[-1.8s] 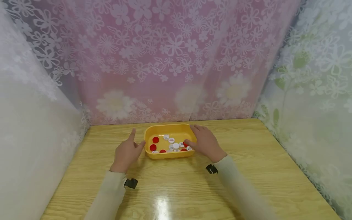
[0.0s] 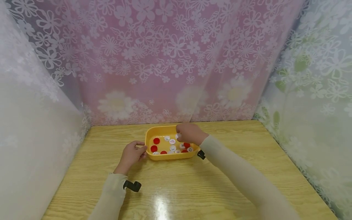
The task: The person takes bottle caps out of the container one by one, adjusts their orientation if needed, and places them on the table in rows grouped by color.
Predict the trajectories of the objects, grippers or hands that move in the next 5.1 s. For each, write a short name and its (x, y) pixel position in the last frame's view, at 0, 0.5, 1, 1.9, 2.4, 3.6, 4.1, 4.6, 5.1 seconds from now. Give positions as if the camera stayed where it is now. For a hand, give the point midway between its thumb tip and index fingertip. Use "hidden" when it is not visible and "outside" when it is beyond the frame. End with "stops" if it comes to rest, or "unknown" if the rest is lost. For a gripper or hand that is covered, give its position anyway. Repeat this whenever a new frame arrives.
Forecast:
plain white bottle cap: (178, 136) (174, 161) (160, 176) stops
right hand: (182, 138) (177, 162) (164, 177) (161, 178) (166, 148) (175, 143) (174, 142) (174, 140) (177, 138)

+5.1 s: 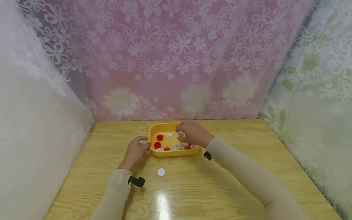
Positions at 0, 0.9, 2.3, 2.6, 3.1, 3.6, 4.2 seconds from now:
white bottle cap with red logo: (180, 134) (175, 169) (172, 171) stops
right hand: (181, 136) (177, 169) (174, 167) (179, 149) (180, 127) (177, 130) (172, 136)

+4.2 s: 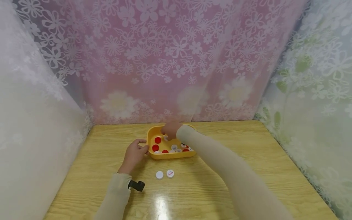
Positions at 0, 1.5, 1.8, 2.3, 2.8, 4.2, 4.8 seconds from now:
white bottle cap with QR code: (166, 137) (178, 140) (181, 152) (186, 163) (180, 174) stops
right hand: (170, 138) (178, 142) (184, 153) (188, 164) (183, 175) (182, 175) (184, 166)

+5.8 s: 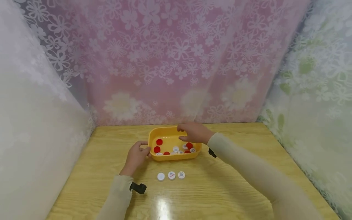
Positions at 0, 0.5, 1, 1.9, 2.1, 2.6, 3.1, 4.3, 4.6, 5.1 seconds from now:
white bottle cap with QR code: (175, 149) (175, 149) hidden hidden hidden (176, 140) (179, 147) (192, 175) stops
right hand: (182, 136) (182, 142) (179, 150) (178, 153) (178, 151) (178, 144) (183, 150) (194, 177) stops

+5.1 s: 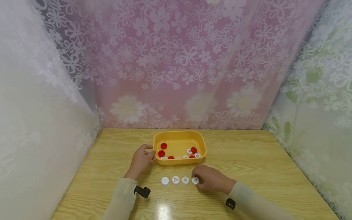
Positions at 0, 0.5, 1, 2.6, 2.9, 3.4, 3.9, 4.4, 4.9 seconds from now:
white bottle cap with QR code: (189, 151) (189, 151) (189, 151) hidden hidden (187, 149) (188, 141) (198, 161) (206, 178)
right hand: (198, 182) (198, 180) (199, 151) unknown

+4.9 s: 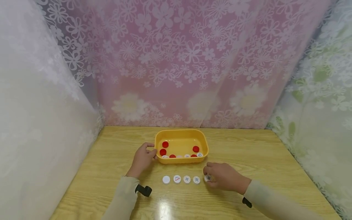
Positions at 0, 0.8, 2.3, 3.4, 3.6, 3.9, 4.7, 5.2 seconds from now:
white bottle cap with QR code: (200, 155) (200, 155) (200, 155) hidden hidden (189, 153) (181, 176) (166, 189)
right hand: (210, 179) (208, 181) (194, 145) (202, 154) (199, 156) (194, 153) (183, 176) (170, 190)

